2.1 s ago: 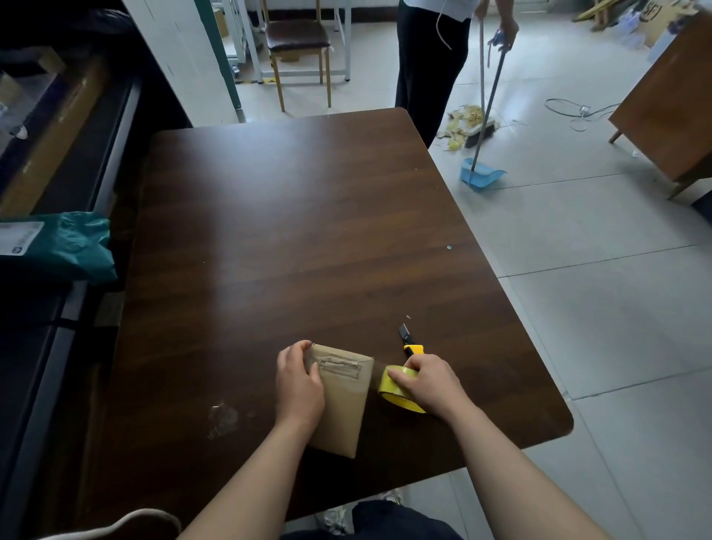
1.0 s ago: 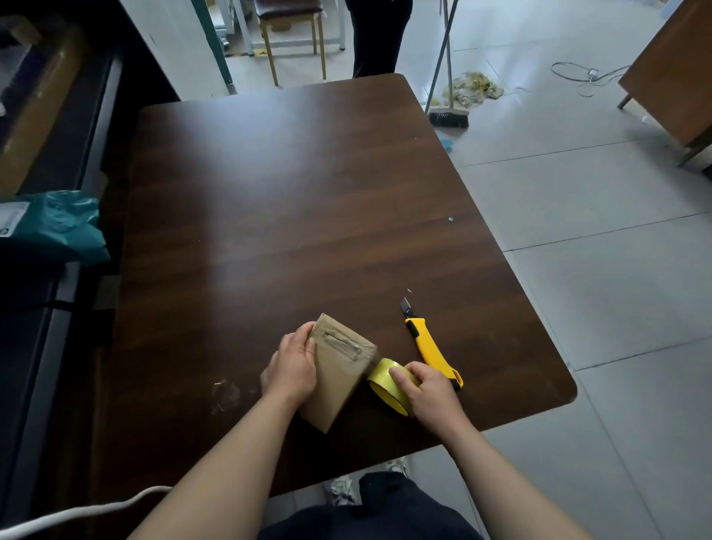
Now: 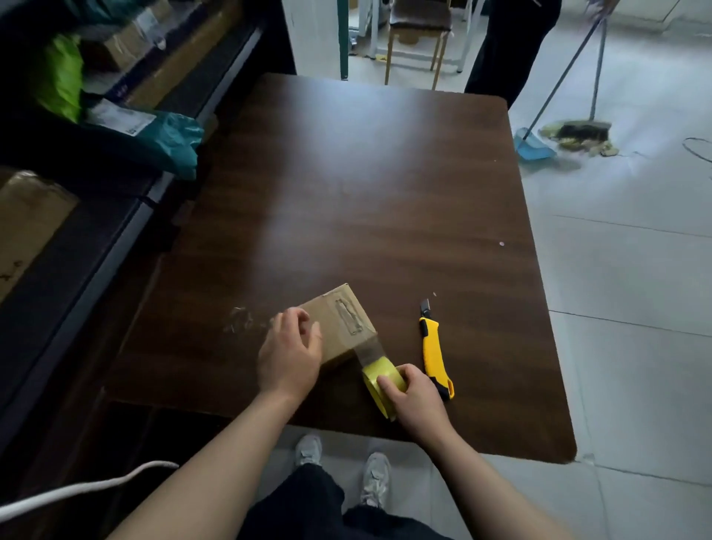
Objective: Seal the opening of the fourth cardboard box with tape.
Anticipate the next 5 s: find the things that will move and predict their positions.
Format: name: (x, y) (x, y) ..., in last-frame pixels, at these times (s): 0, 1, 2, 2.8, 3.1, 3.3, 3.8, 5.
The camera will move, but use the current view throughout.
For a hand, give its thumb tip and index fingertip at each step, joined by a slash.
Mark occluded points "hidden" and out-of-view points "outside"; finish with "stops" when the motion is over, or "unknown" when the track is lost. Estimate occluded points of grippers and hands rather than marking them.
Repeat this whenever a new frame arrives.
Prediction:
small cardboard box: (332, 326) (338, 303) (338, 303) (338, 303) (347, 290) (346, 290) (339, 286) (345, 320)
yellow tape roll: (383, 386) (377, 388) (374, 376) (369, 370) (343, 389) (331, 381) (268, 293) (274, 248)
yellow and black utility knife: (433, 352) (437, 335) (415, 334) (448, 346) stops
left hand: (315, 321)/(310, 321) (364, 363)/(357, 349) (366, 342)/(364, 341) (365, 332)/(358, 336) (348, 340)/(339, 344) (331, 340)/(325, 350) (281, 289)/(265, 260) (333, 320)/(327, 320)
right hand: (380, 372)/(387, 375) (435, 350)/(440, 325) (402, 329)/(417, 334) (411, 332)/(407, 300) (384, 325)/(371, 297) (383, 325)/(370, 297) (374, 327)/(390, 281) (410, 313)/(408, 316)

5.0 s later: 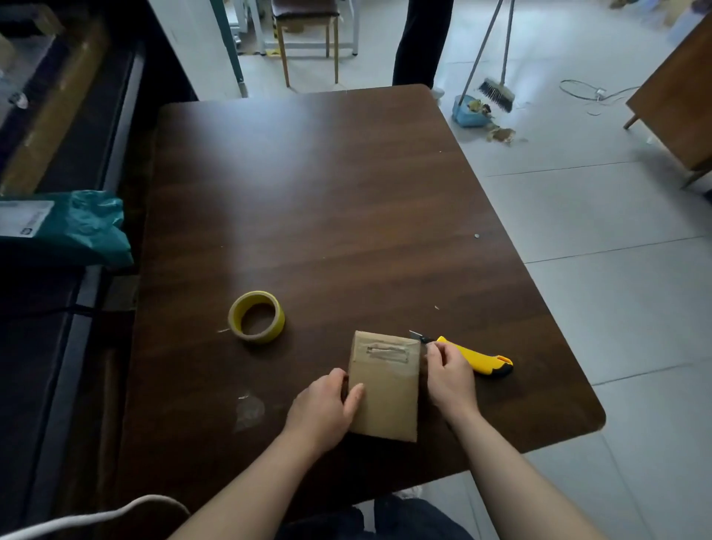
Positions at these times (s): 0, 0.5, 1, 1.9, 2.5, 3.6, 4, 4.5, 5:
yellow tape roll: (257, 317) (257, 317) (257, 317) (257, 317) (259, 312) (370, 322) (386, 334) (401, 330) (368, 315)
left hand: (362, 382)/(351, 381) (375, 338)/(359, 339) (351, 334)/(348, 329) (357, 343)/(352, 335) (274, 329)/(272, 309) (326, 314)/(320, 310) (337, 315)/(336, 317) (352, 304)/(344, 281) (338, 290)/(333, 278)
right hand: (432, 344)/(429, 347) (394, 342)/(409, 351) (429, 345)/(420, 351) (412, 346)/(418, 339) (405, 322)/(414, 308) (383, 329)/(387, 290) (398, 320)/(395, 307) (412, 294)/(396, 317) (393, 324)/(387, 286)

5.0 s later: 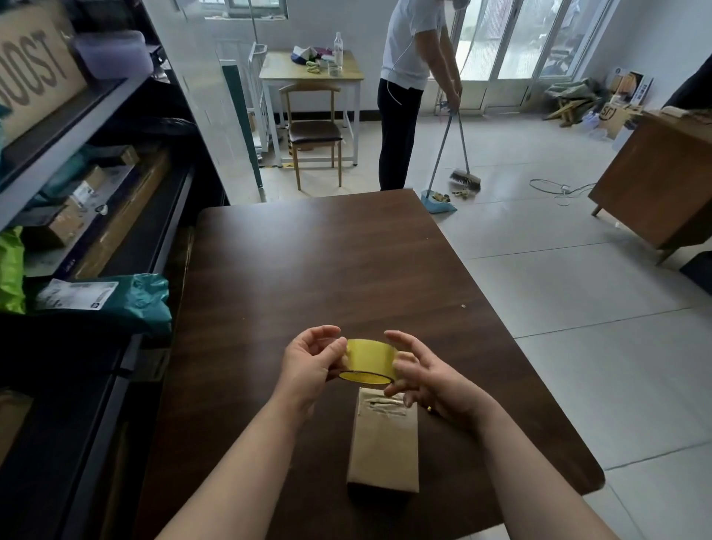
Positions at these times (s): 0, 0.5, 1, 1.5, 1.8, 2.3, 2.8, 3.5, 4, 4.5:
small cardboard box: (385, 440) (385, 440) (385, 440) (385, 440) (385, 440) (385, 440) (385, 440) (393, 439) (395, 429) (391, 426)
yellow tape roll: (368, 362) (380, 367) (420, 392) (457, 411) (457, 412) (451, 413) (445, 417) (435, 424) (451, 409) (455, 399)
left hand: (344, 341)/(340, 332) (352, 354)/(348, 355) (352, 357)/(350, 358) (352, 382)/(351, 383) (348, 387)/(347, 387) (347, 394)/(345, 395) (351, 394)/(352, 397) (386, 403)/(366, 376) (413, 428)/(362, 370) (400, 418)/(360, 383)
right hand: (387, 363)/(382, 337) (388, 388)/(389, 351) (406, 389)/(418, 373) (446, 421)/(451, 389) (440, 422)/(441, 391) (438, 423)/(438, 394) (430, 426)/(434, 398) (419, 436)/(421, 408) (437, 419)/(438, 390) (439, 406)/(440, 378)

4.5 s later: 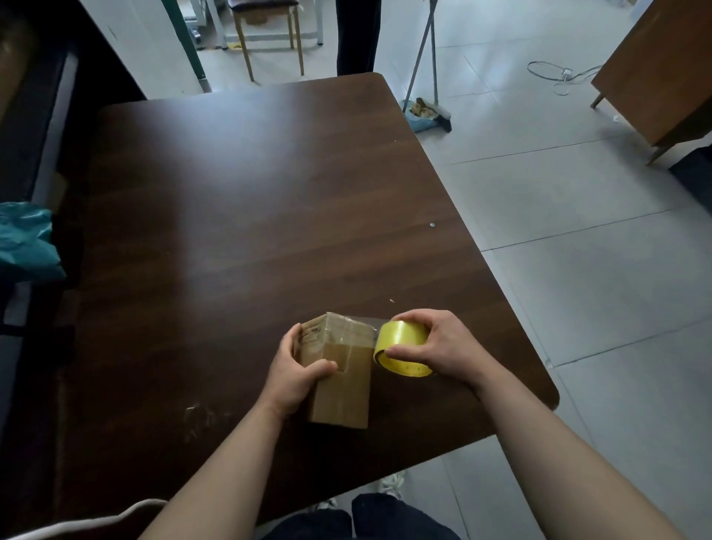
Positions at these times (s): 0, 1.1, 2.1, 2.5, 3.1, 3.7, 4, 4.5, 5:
small cardboard box: (338, 370) (301, 358) (319, 364) (315, 363) (302, 360) (317, 343) (317, 349) (309, 355) (295, 354)
yellow tape roll: (404, 349) (355, 353) (391, 349) (382, 352) (360, 352) (375, 329) (406, 338) (388, 346) (365, 348)
left hand: (342, 369)/(304, 324) (285, 346)/(268, 311) (319, 364)/(297, 321) (306, 360)/(290, 326) (284, 350)/(270, 321) (333, 349)/(289, 289) (321, 352)/(296, 312) (306, 354)/(291, 319) (293, 351)/(280, 330)
right hand: (387, 353)/(392, 318) (335, 357)/(347, 325) (373, 355)/(383, 323) (364, 358)/(373, 325) (340, 355)/(348, 327) (362, 336)/(376, 309) (388, 335)/(398, 306) (371, 349)/(380, 321) (347, 350)/(356, 324)

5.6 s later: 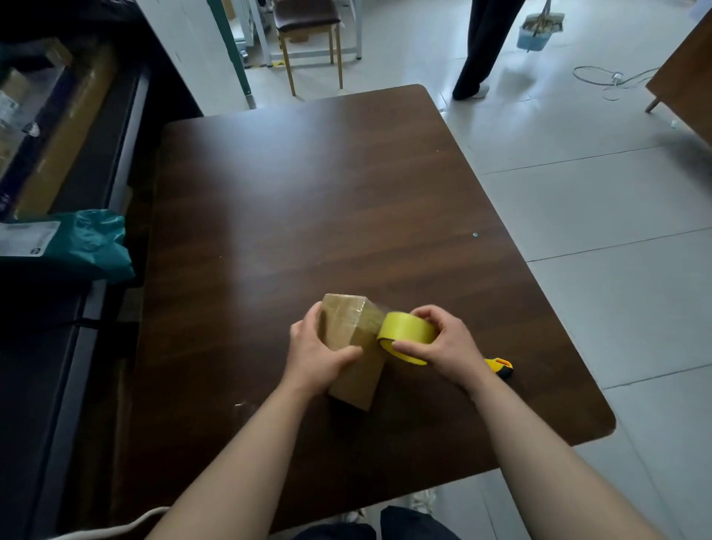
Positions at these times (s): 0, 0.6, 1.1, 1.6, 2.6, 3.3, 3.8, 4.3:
small cardboard box: (353, 347) (349, 358) (340, 356) (339, 343) (349, 342) stops
yellow tape roll: (407, 337) (419, 350) (412, 357) (401, 367) (399, 404) stops
yellow and black utility knife: (496, 366) (496, 366) (496, 366) (496, 366) (496, 366) (470, 350) (455, 368) (461, 353)
left hand: (362, 348)/(321, 301) (341, 349)/(330, 325) (325, 345)/(325, 329) (322, 324)/(318, 318) (327, 369)/(321, 387) (388, 368)/(381, 367) (382, 364)/(381, 367) (377, 366)/(374, 370)
right hand: (393, 349)/(407, 322) (404, 355)/(411, 325) (393, 362)/(403, 333) (383, 370)/(398, 340) (409, 388)/(415, 364) (455, 346)/(443, 340) (430, 354)/(430, 352) (441, 345)/(427, 321)

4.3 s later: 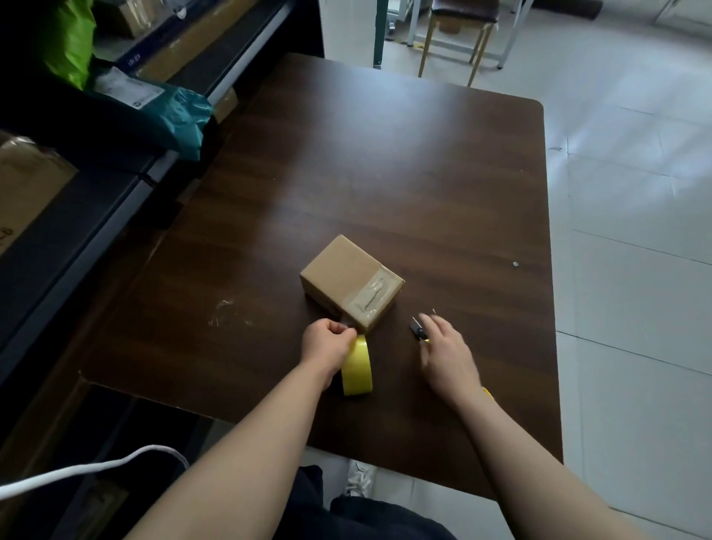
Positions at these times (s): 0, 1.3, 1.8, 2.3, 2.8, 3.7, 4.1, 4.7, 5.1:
small cardboard box: (352, 283) (344, 288) (366, 312) (375, 312) (371, 315) (387, 254) (377, 282) (372, 293) (362, 307)
yellow tape roll: (356, 365) (241, 312) (284, 304) stops
yellow and black utility knife: (426, 340) hidden (431, 318) stops
left hand: (353, 327)/(349, 330) (288, 300)/(287, 274) (337, 317)/(320, 334) (381, 277)/(368, 284) (353, 270)/(351, 273) (351, 249)/(349, 228) (342, 320)/(347, 297) (354, 313)/(346, 304) (326, 306)/(315, 297)
right hand: (422, 340)/(421, 315) (404, 315)/(387, 295) (412, 290)/(401, 269) (392, 280)/(394, 296) (418, 298)/(423, 301) (422, 259)/(425, 242) (410, 334)/(409, 307) (393, 317)/(399, 307) (397, 327)/(401, 313)

